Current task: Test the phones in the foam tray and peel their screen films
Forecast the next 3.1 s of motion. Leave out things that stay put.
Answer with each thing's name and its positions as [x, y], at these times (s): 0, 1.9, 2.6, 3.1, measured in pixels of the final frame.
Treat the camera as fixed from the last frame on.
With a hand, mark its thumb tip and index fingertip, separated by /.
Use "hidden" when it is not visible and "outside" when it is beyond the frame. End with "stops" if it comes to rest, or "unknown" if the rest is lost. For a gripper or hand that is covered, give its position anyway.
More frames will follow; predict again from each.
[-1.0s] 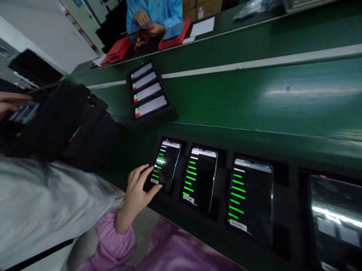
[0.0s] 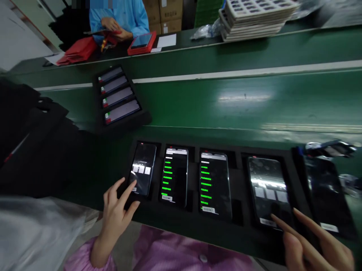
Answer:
left hand: [133, 198]/[133, 184] [145, 191]/[140, 171] [169, 208]/[165, 187] [175, 211]/[171, 189]
right hand: [283, 229]/[270, 216] [222, 212]/[217, 196] [223, 211]/[217, 200] [222, 210]/[217, 200]

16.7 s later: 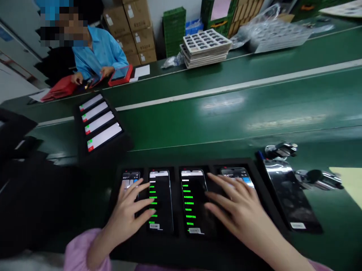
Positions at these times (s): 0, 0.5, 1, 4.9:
black smartphone with purple wallpaper: [290, 194] [290, 194] [290, 194] [256, 204]
left hand: [146, 199]/[151, 193] [122, 193]/[120, 181] [124, 194]/[124, 183] unknown

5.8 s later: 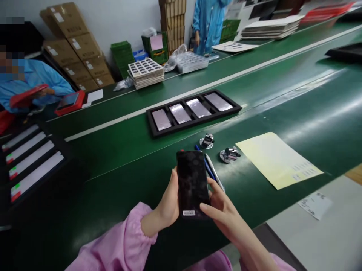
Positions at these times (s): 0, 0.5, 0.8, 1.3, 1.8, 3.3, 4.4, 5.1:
black smartphone with purple wallpaper: [193, 184] [190, 189] [192, 194] [192, 195] [192, 195] [194, 200] stops
left hand: [176, 167]/[187, 159] [173, 173]/[187, 170] [175, 177]/[189, 173] [177, 180]/[188, 175] [178, 179]/[190, 175] [180, 189]/[189, 180] [180, 187]/[188, 179] [185, 198]/[188, 177]
right hand: [201, 200]/[197, 178] [192, 212]/[192, 186] [211, 184]/[193, 183] [202, 192]/[199, 180] [199, 201]/[201, 181] [199, 202]/[199, 184] [197, 216]/[198, 186] [197, 215]/[198, 185]

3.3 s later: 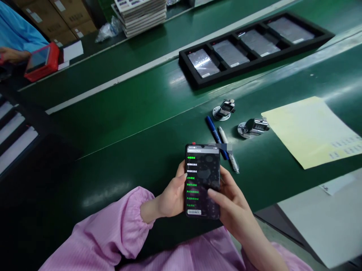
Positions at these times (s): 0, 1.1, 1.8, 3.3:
black smartphone with purple wallpaper: [203, 181] [201, 180] [201, 180] [222, 193]
left hand: [187, 171]/[196, 159] [186, 170]/[196, 157] [193, 181]/[195, 155] [205, 238]/[220, 169]
right hand: [208, 185]/[208, 162] [205, 198]/[206, 164] [205, 198]/[206, 163] [260, 165]/[248, 140]

